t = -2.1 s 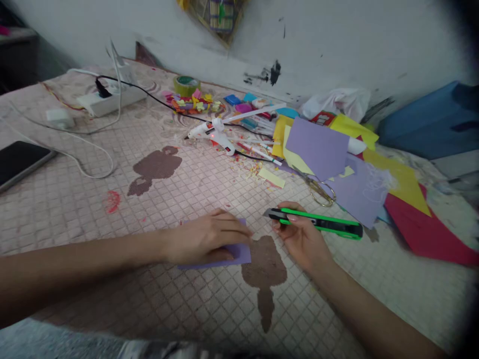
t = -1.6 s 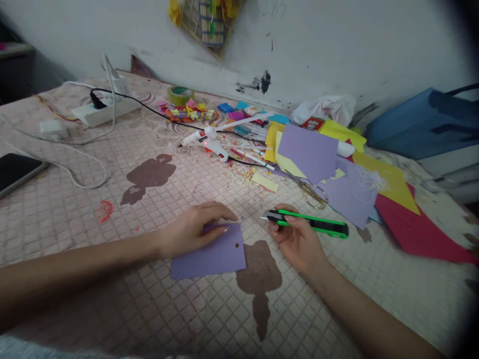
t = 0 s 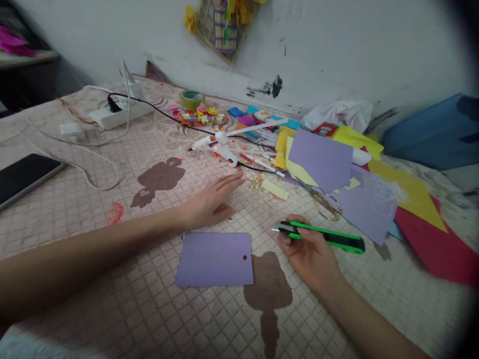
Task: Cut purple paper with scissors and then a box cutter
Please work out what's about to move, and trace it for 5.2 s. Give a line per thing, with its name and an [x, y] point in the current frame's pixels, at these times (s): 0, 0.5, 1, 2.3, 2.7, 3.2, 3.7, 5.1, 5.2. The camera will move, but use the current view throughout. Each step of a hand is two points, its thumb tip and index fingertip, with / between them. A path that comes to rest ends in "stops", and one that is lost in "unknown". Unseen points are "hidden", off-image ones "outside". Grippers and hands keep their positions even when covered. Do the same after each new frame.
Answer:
small purple paper card with a hole: [216, 258] [216, 258] [216, 258] [222, 245] [222, 244] [226, 249] [236, 254] stops
green and black box cutter: [320, 236] [319, 235] [318, 235] [317, 248] [318, 248] [320, 249] [327, 257] stops
left hand: [231, 208]/[248, 183] [229, 206]/[241, 185] [232, 212]/[236, 172] [232, 267]/[237, 240] [231, 272]/[236, 229] [236, 275]/[243, 234] [242, 301]/[247, 293] [241, 303]/[252, 305] [241, 303]/[253, 305]
right hand: [298, 230]/[292, 220] [296, 229]/[291, 221] [297, 230]/[292, 221] [284, 243]/[279, 232] [284, 244]/[280, 233] [283, 243]/[278, 232] [282, 248]/[275, 237] [272, 259]/[265, 250] [273, 260]/[266, 251]

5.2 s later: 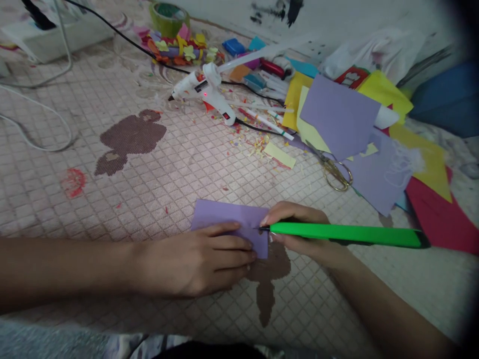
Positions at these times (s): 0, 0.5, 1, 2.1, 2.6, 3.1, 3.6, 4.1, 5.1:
green and black box cutter: [339, 234] [339, 239] [338, 238] [329, 212] [327, 215] [327, 215] [327, 215] [327, 217] [336, 233]
left hand: [235, 280]/[248, 278] [234, 280]/[247, 277] [234, 281]/[247, 275] [235, 279]/[245, 275] [236, 280]/[244, 276] [235, 280]/[244, 275] [234, 281]/[243, 276] [236, 280]/[245, 275] [234, 253]/[248, 234]

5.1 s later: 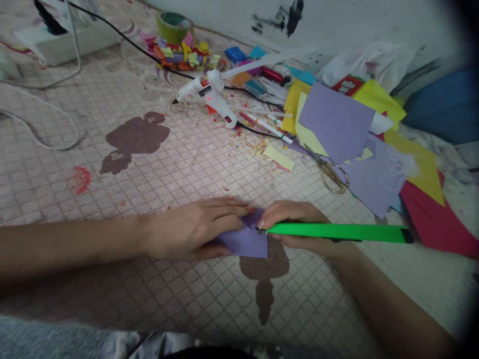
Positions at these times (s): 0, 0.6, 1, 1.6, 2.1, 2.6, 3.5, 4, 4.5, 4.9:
left hand: [235, 251]/[248, 232] [232, 256]/[240, 237] [228, 272]/[254, 246] [232, 292]/[256, 242] [223, 214]/[228, 212] [226, 213]/[230, 210] unknown
right hand: [274, 239]/[263, 231] [276, 238]/[264, 230] [276, 237]/[264, 229] [276, 236]/[264, 229] [278, 239]/[264, 230] [276, 237]/[262, 231] [285, 243]/[265, 230] [283, 241]/[264, 230] [285, 243]/[264, 231] [278, 240]/[263, 231]

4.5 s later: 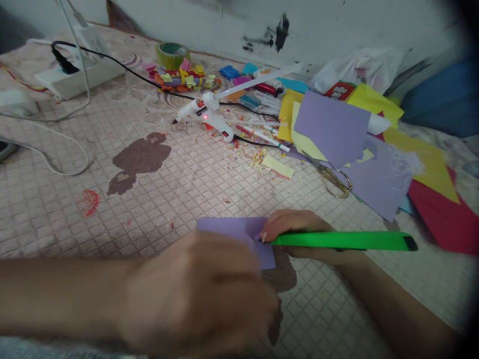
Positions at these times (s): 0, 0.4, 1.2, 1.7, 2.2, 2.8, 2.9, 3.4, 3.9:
small purple paper card with a hole: [234, 240] [234, 244] [234, 251] [235, 252] [234, 252] [234, 252] [234, 254] [235, 256] [236, 258]
green and black box cutter: [337, 240] [337, 240] [341, 245] [345, 252] [338, 244] [336, 240] stops
left hand: [255, 285]/[264, 283] [236, 226]/[245, 222] [232, 224]/[239, 223] [236, 237]/[241, 241] [229, 279]/[258, 257] [230, 282]/[260, 261] [231, 285]/[260, 261] [229, 266]/[256, 261] [231, 267]/[258, 260]
right hand: [288, 255]/[267, 243] [282, 252]/[266, 243] [283, 256]/[265, 245] [282, 258]/[266, 247] [280, 253]/[267, 243] stops

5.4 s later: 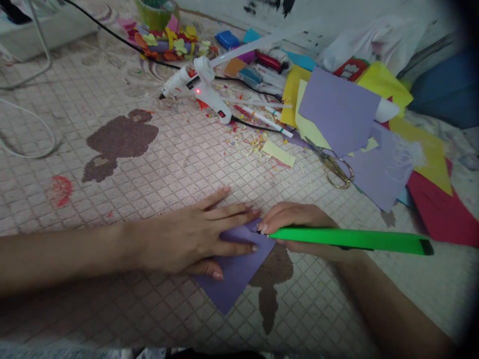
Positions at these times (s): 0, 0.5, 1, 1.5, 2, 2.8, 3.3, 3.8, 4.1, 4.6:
small purple paper card with a hole: [234, 259] [236, 261] [238, 263] [244, 265] [246, 265] [246, 265] [246, 266] [248, 264] [247, 265] [255, 265]
left hand: [227, 280]/[253, 251] [228, 284]/[256, 251] [230, 289]/[256, 254] [228, 298]/[261, 252] [230, 292]/[258, 253] [228, 287]/[257, 253] [229, 291]/[256, 253] [238, 288]/[263, 250] [230, 291]/[257, 262] [241, 294]/[268, 258]

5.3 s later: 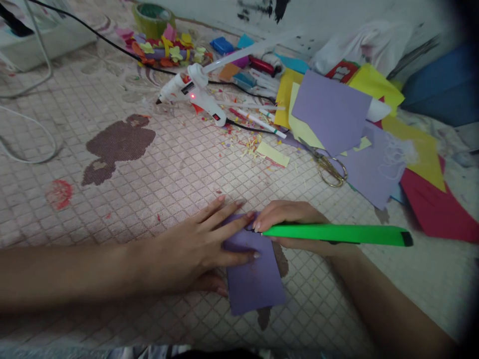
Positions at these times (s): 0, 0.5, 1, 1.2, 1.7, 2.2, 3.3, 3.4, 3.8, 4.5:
left hand: [230, 292]/[254, 257] [228, 287]/[254, 257] [227, 284]/[253, 257] [228, 283]/[253, 256] [228, 284]/[253, 257] [227, 284]/[252, 256] [228, 285]/[255, 258] [229, 283]/[256, 257] [228, 280]/[255, 257] [227, 280]/[254, 257]

